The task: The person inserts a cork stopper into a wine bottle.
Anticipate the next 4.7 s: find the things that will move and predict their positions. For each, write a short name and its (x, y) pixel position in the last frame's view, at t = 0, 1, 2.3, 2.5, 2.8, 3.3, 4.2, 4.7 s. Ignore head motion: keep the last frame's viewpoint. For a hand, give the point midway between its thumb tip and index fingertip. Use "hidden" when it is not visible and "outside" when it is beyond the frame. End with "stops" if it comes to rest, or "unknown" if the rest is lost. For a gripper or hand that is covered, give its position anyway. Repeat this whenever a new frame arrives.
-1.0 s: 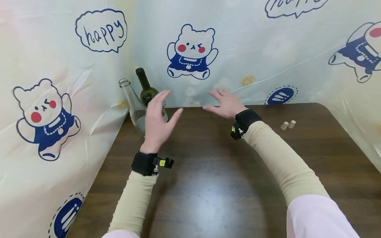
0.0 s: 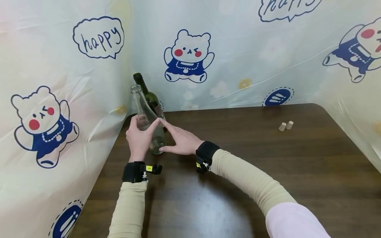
clear glass bottle: (148, 122) (199, 120) (220, 135) stops
left hand: (145, 117) (199, 119) (219, 134) stops
right hand: (154, 134) (195, 128) (215, 142) (215, 143) (214, 145) (248, 136) (271, 125) (271, 128)

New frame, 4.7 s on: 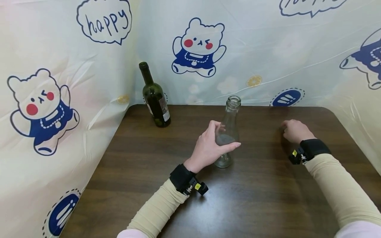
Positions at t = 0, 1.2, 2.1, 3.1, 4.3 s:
cork stopper: hidden hidden (252, 92) (235, 69) (236, 90)
right hand: (279, 130) (262, 119) (245, 93) (229, 71) (228, 90)

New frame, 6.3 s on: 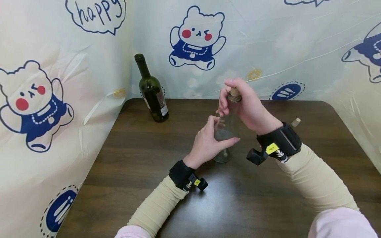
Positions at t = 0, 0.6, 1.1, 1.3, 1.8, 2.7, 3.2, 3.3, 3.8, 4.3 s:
clear glass bottle: (227, 129) (227, 128) (228, 129) (227, 128) (227, 129) (226, 130) (191, 122) (179, 119) (130, 112) (125, 114)
cork stopper: (235, 92) (234, 93) (235, 91) (236, 90) (236, 90) (235, 90) (188, 83) (170, 80) (106, 72) (100, 75)
left hand: (224, 131) (224, 131) (224, 130) (224, 130) (224, 130) (221, 140) (190, 130) (179, 127) (133, 119) (126, 121)
right hand: (221, 93) (222, 93) (222, 87) (228, 83) (230, 129) (220, 142) (227, 147) stops

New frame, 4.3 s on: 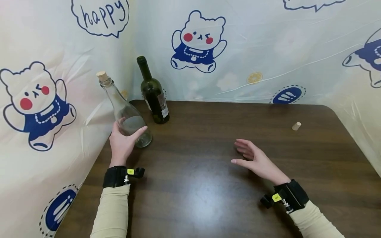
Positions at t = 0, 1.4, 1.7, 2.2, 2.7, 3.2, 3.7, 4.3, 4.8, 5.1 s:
dark green wine bottle: (153, 92) (153, 92) (154, 91) (159, 84) (188, 87) (217, 109) (228, 118) (231, 125) (234, 127) (234, 127)
left hand: (127, 122) (149, 80) (147, 83) (153, 76) (185, 80) (215, 103) (226, 114) (230, 121) (232, 125) (231, 126)

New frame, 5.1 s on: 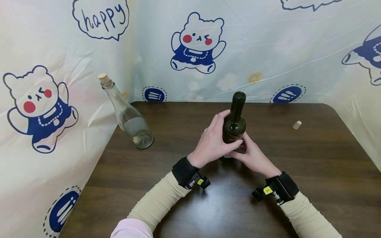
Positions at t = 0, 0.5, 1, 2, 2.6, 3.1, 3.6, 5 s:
cork stopper: (297, 125) (297, 125) (297, 125) (297, 124) (283, 105) (266, 80) (249, 81) (242, 88)
right hand: (225, 140) (255, 128) (292, 114) (291, 125) (277, 104) (259, 82) (242, 79) (231, 82)

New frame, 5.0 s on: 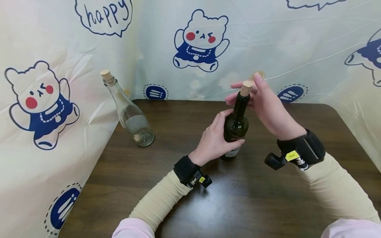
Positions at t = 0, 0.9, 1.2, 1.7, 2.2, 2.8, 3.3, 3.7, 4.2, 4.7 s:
dark green wine bottle: (236, 126) (236, 126) (236, 125) (236, 125) (235, 126) (235, 125) (229, 120) (204, 100) (163, 84) (148, 85)
cork stopper: (246, 88) (244, 91) (244, 91) (245, 91) (245, 89) (245, 89) (235, 81) (199, 55) (150, 44) (132, 47)
left hand: (233, 126) (233, 126) (233, 126) (232, 126) (232, 126) (231, 126) (224, 121) (200, 98) (159, 80) (143, 81)
right hand: (236, 81) (233, 92) (234, 93) (231, 91) (232, 110) (227, 127) (222, 125) (214, 131) (228, 134) (229, 136)

